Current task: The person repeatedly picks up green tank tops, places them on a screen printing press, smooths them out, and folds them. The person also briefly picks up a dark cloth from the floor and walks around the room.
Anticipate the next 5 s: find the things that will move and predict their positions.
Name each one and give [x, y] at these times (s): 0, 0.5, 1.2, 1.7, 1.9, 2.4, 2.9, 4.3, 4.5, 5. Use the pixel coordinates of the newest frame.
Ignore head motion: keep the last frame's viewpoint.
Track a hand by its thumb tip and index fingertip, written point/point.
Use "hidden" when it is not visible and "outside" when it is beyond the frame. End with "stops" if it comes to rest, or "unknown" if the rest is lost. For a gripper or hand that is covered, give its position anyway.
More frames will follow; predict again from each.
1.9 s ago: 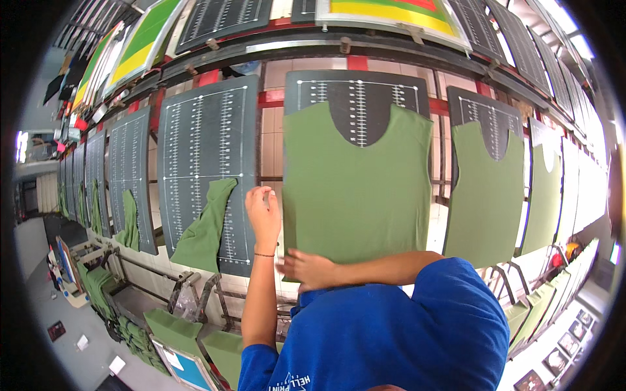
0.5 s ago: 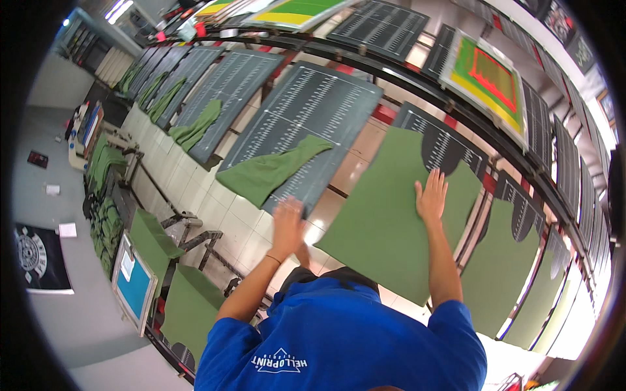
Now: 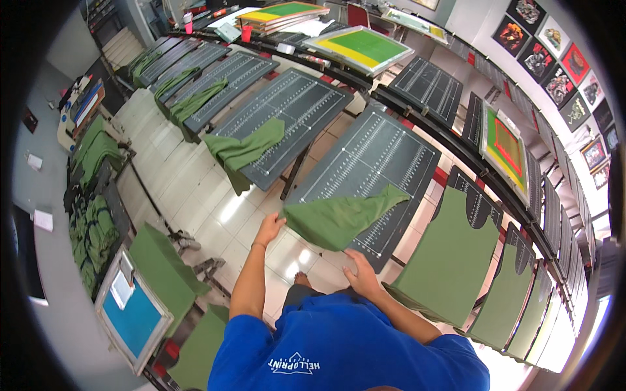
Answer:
green sleeveless shirt panel: [335, 218] [329, 203] [398, 160] [422, 99] [396, 140] [358, 209] [354, 210] [370, 186] stops
left hand: [284, 222]/[282, 217] [290, 160]/[306, 165] [357, 80]/[372, 83] [319, 46]/[337, 46] [296, 121]/[307, 125] [268, 237]/[268, 237] [267, 226]/[267, 228] [377, 135]/[371, 132] stops
right hand: [345, 269]/[348, 254] [360, 219]/[360, 207] [455, 183]/[459, 170] [506, 178]/[513, 158] [456, 225]/[462, 204] [373, 292]/[381, 276] [369, 293]/[367, 296] [425, 169]/[427, 170] [425, 165]/[427, 166] [424, 165]/[427, 165]

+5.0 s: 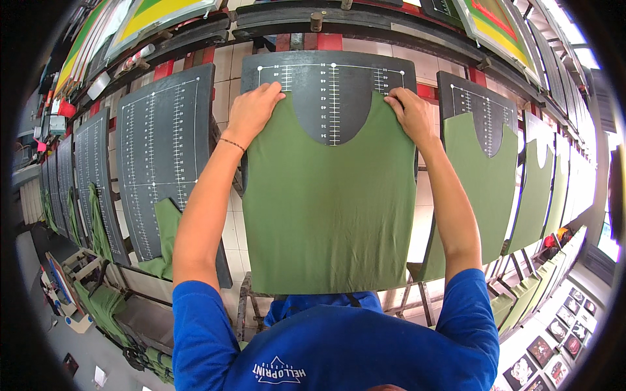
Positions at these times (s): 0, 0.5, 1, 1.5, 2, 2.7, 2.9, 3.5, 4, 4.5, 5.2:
green sleeveless shirt panel: [164, 239] [164, 239] [164, 239] [164, 239] [164, 239] [164, 239] [164, 239] [164, 239] [164, 239] [177, 242] [132, 308]
left hand: [282, 97]/[272, 96] [258, 270]/[257, 270] [257, 271]/[253, 276] [249, 243]/[246, 245] [250, 200]/[247, 197] [224, 232]/[224, 228] [240, 254]/[234, 247] [365, 248]/[357, 220] [219, 285]/[197, 279] [197, 275]/[195, 270] [103, 318]/[104, 309]
right hand: [388, 99]/[392, 95] [398, 264]/[398, 265] [412, 256]/[421, 247] [316, 281]/[301, 254] [285, 302]/[261, 281] [277, 301]/[254, 277] [335, 212]/[325, 173] [376, 252]/[379, 222] [276, 287]/[268, 266] [210, 283]/[206, 266] [116, 313]/[104, 302]

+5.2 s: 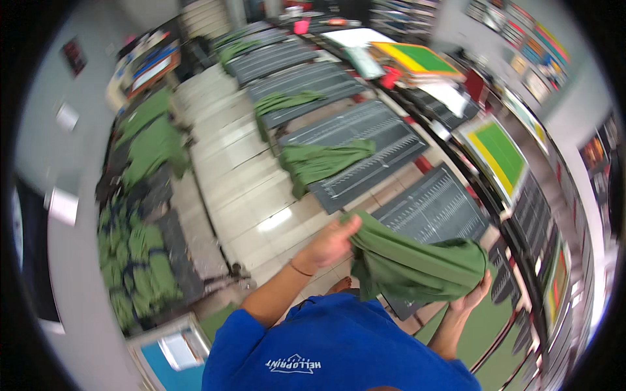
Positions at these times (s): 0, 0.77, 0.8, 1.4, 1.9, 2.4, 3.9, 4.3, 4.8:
green sleeveless shirt panel: [416, 266] [482, 197] [476, 201] [416, 240] [393, 259] [407, 248] [415, 242] [417, 241] [421, 239]
left hand: [352, 216]/[373, 221] [451, 138]/[456, 135] [447, 143]/[451, 140] [363, 226]/[362, 229] [323, 239]/[319, 244] [419, 203]/[425, 196] [438, 187]/[434, 182] [441, 211]/[445, 206] [456, 240]/[465, 229]
right hand: [487, 271]/[477, 256] [536, 259]/[535, 253] [530, 266]/[530, 260] [410, 321]/[409, 316] [374, 344]/[368, 348] [450, 249]/[463, 240] [472, 233]/[473, 233] stops

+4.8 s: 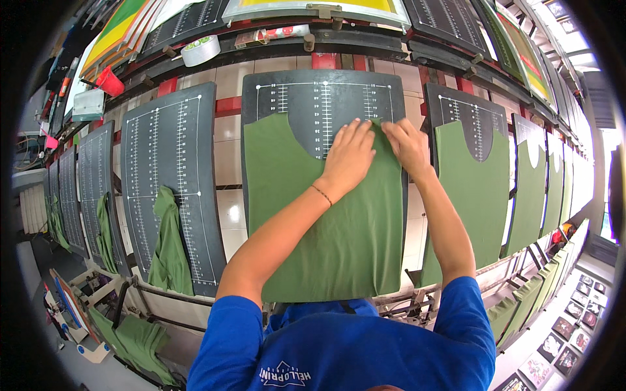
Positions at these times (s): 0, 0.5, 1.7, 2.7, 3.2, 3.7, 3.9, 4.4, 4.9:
left hand: [373, 153]/[372, 127] [350, 112]/[347, 107] [247, 214]/[239, 214] [281, 111]/[275, 109] [270, 115]/[259, 101] [260, 291]/[257, 291] [257, 292]/[253, 295] [258, 290]/[254, 282] [246, 207]/[238, 206]
right hand: [386, 131]/[386, 127] [383, 117]/[390, 115] [406, 205]/[417, 199] [379, 113]/[384, 111] [390, 114]/[401, 104] [394, 286]/[398, 292] [401, 287]/[406, 291] [409, 277]/[411, 277] [325, 186]/[334, 154]

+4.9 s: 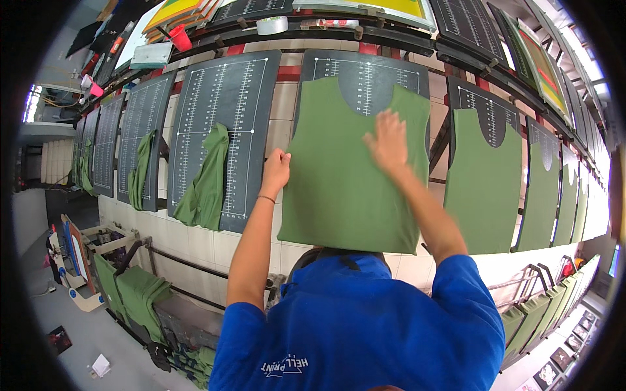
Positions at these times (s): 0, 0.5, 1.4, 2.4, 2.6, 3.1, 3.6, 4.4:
green sleeveless shirt panel: [354, 174] [357, 167] [357, 167] [363, 163] [361, 171] stops
left hand: [289, 155]/[282, 154] [287, 116]/[281, 112] [295, 105]/[291, 100] [415, 127]/[408, 102] [413, 241]/[425, 215] [345, 232]/[339, 206] [201, 222]/[183, 216] [205, 207]/[199, 201]
right hand: [360, 145]/[371, 120] [321, 149]/[325, 121] [287, 255]/[270, 234] [427, 105]/[432, 102] [399, 110]/[405, 99] [386, 205]/[393, 175] [322, 228]/[336, 203] [190, 180]/[194, 186]

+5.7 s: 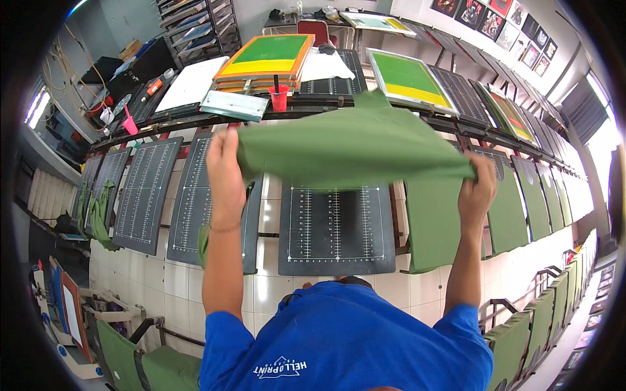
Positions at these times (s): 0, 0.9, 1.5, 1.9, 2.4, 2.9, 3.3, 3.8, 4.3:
green sleeveless shirt panel: [352, 147] [334, 236] [335, 236] [333, 231] [333, 219] [333, 215] [333, 214] [333, 221] [332, 220]
left hand: [231, 131]/[239, 139] [273, 301]/[268, 304] [312, 163]/[312, 153] [308, 162]/[306, 161] [303, 149]/[298, 149] [304, 150]/[299, 149] [285, 186]/[278, 180] [271, 277]/[269, 283] [274, 274]/[272, 278]
right hand: [473, 173]/[469, 155] [394, 300]/[395, 295] [365, 173]/[367, 161] [367, 166]/[370, 164] [363, 151]/[367, 151] [360, 149]/[365, 150] [369, 183]/[373, 166] [396, 276]/[399, 284] [399, 265]/[404, 261]

